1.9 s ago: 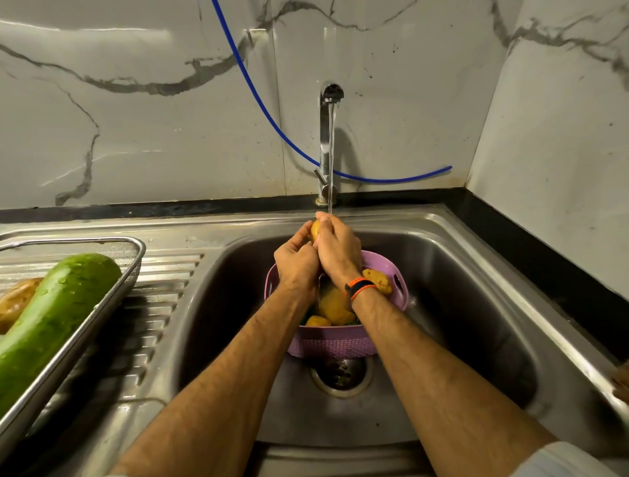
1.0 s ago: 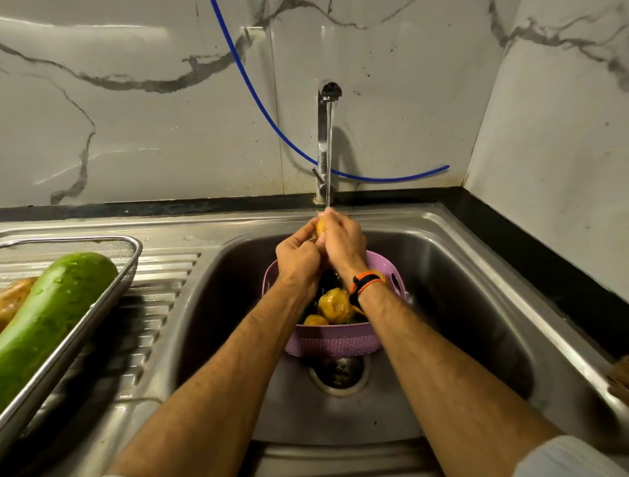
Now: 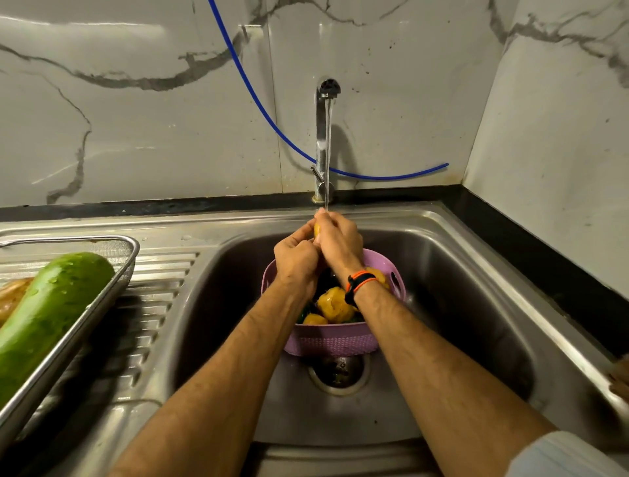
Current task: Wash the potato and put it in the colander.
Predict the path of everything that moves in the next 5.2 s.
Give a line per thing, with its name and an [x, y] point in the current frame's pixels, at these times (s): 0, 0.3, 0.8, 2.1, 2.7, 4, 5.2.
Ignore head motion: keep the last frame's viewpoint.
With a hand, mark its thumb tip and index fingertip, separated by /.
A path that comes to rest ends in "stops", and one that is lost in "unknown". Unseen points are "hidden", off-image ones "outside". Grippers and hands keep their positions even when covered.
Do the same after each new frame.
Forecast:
small yellow-brown potato: [317, 230] [328, 234] [321, 232] [317, 232] [323, 234] [318, 230] [333, 231]
left hand: [324, 241]/[328, 222] [323, 242]/[325, 222] [325, 240]/[315, 222] [321, 241]/[326, 233] [327, 247]/[329, 225] [322, 242]/[325, 222] [330, 242]/[332, 228]
right hand: [322, 209]/[309, 226] [325, 207]/[310, 220] [321, 220]/[319, 223] [331, 211]/[318, 223] [329, 216]/[315, 220] [317, 215]/[307, 220] [335, 209]/[321, 215]

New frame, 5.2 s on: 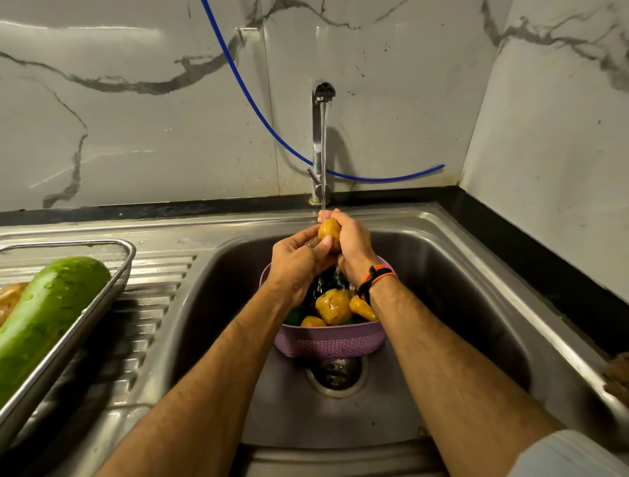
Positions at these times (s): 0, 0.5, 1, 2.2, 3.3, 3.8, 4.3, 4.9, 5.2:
small yellow-brown potato: [329, 233] [319, 236] [320, 231] [317, 232] [318, 236] [321, 235] [324, 237] [321, 238] [312, 230]
left hand: [327, 244]/[328, 230] [329, 244]/[306, 230] [324, 240]/[319, 223] [324, 249]/[326, 225] [325, 246]/[315, 225] [325, 244]/[315, 235] [310, 236]/[317, 233] [326, 258]/[327, 227] [320, 248]/[319, 223]
right hand: [331, 211]/[317, 217] [322, 220]/[320, 225] [329, 213]/[320, 216] [320, 215]/[308, 225] [320, 214]/[313, 230] [323, 216]/[324, 222] [333, 213]/[324, 219] [326, 221]/[317, 232] [313, 216]/[303, 226]

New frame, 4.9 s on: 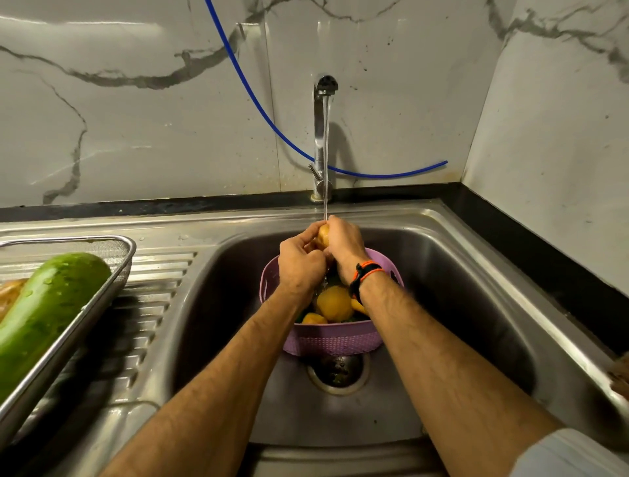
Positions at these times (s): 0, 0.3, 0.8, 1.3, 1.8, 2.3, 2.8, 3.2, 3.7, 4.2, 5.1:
small yellow-brown potato: [323, 235] [314, 227] [317, 227] [317, 230] [318, 228] [321, 229] [322, 229] [324, 231] [327, 230] [315, 227] [313, 228]
left hand: [328, 255]/[329, 224] [322, 245]/[321, 220] [322, 240]/[327, 221] [325, 247]/[333, 226] [322, 240]/[328, 222] [325, 239]/[326, 225] [307, 232]/[319, 229] [308, 235]/[313, 230] [310, 228]/[319, 233] [321, 241]/[322, 223] [320, 241]/[322, 222]
right hand: [328, 218]/[318, 229] [315, 213]/[305, 223] [313, 211]/[305, 220] [314, 213]/[308, 224] [312, 208]/[306, 217] [322, 206]/[312, 223] [313, 234]/[316, 213] [324, 227]/[324, 211] [331, 219]/[325, 215] [319, 210]/[308, 220] [314, 210]/[305, 222]

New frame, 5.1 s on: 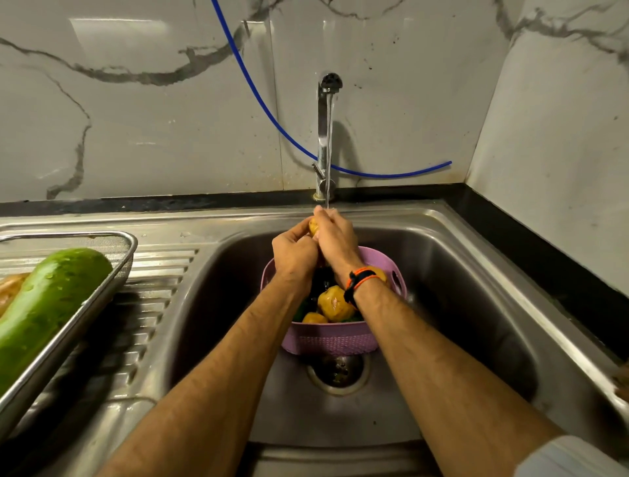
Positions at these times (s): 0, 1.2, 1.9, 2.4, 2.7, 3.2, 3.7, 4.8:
small yellow-brown potato: [314, 227] [325, 230] [318, 234] [247, 265] [249, 296] [253, 299] [249, 296] outside
left hand: [322, 240]/[324, 221] [330, 234]/[324, 225] [333, 238]/[328, 235] [298, 268]/[253, 259] [261, 314]/[248, 304] [260, 317]/[247, 307] [264, 318]/[242, 305] outside
right hand: [316, 208]/[307, 221] [328, 210]/[319, 225] [334, 226]/[323, 223] [290, 244]/[274, 260] [279, 324]/[282, 320] [279, 333]/[281, 325] [275, 336]/[281, 322] [0, 313]/[35, 286]

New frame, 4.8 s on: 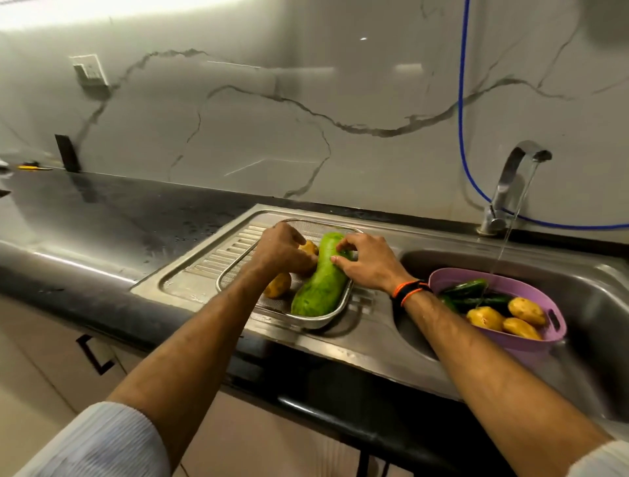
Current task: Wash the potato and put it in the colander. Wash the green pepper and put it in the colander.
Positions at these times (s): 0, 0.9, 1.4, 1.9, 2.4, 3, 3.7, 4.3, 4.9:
green bell pepper: [447, 305] [447, 305] [447, 305] [459, 308] [476, 280] [501, 270] [496, 262] [492, 260] [499, 258]
left hand: [319, 260]/[304, 244] [408, 259]/[396, 240] [464, 302]/[452, 284] [459, 310]/[451, 297] [483, 293]/[465, 263] [494, 263]/[500, 260] [492, 271]/[492, 251] [490, 263]/[489, 250] [495, 261]/[491, 251]
right hand: [331, 257]/[337, 248] [449, 255]/[452, 243] [491, 304]/[493, 294] [479, 315]/[479, 305] [490, 279]/[493, 282] [510, 268]/[510, 252] [479, 278]/[504, 251] [476, 275]/[496, 246] [486, 273]/[505, 248]

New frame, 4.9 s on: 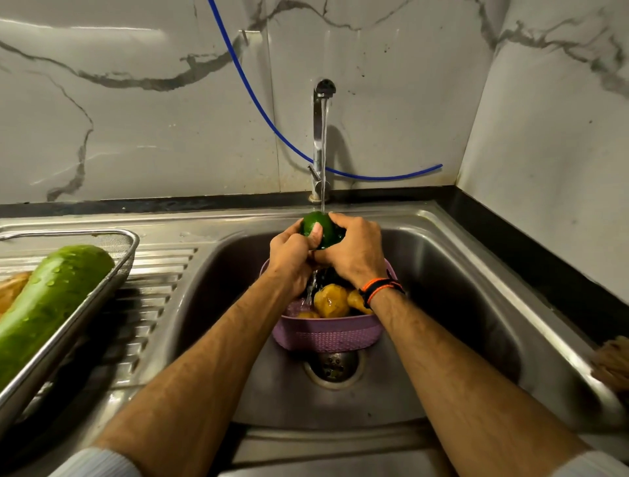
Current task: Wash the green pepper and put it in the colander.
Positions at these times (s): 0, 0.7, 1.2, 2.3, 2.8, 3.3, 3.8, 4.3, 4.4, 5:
left hand: [319, 233]/[315, 222] [312, 227]/[313, 226] [313, 225]/[316, 227] [315, 229]/[310, 216] [319, 231]/[317, 219] [312, 223]/[311, 218] [310, 222]/[310, 224] [309, 223]/[310, 216] [314, 220]/[312, 216] [318, 229]/[315, 220]
right hand: [308, 251]/[325, 214] [299, 245]/[317, 225] [300, 246]/[320, 218] [299, 256]/[316, 213] [300, 259]/[321, 209] [296, 250]/[317, 208] [296, 249]/[313, 220] [296, 248]/[314, 214] [300, 248]/[318, 210] [297, 255]/[325, 200]

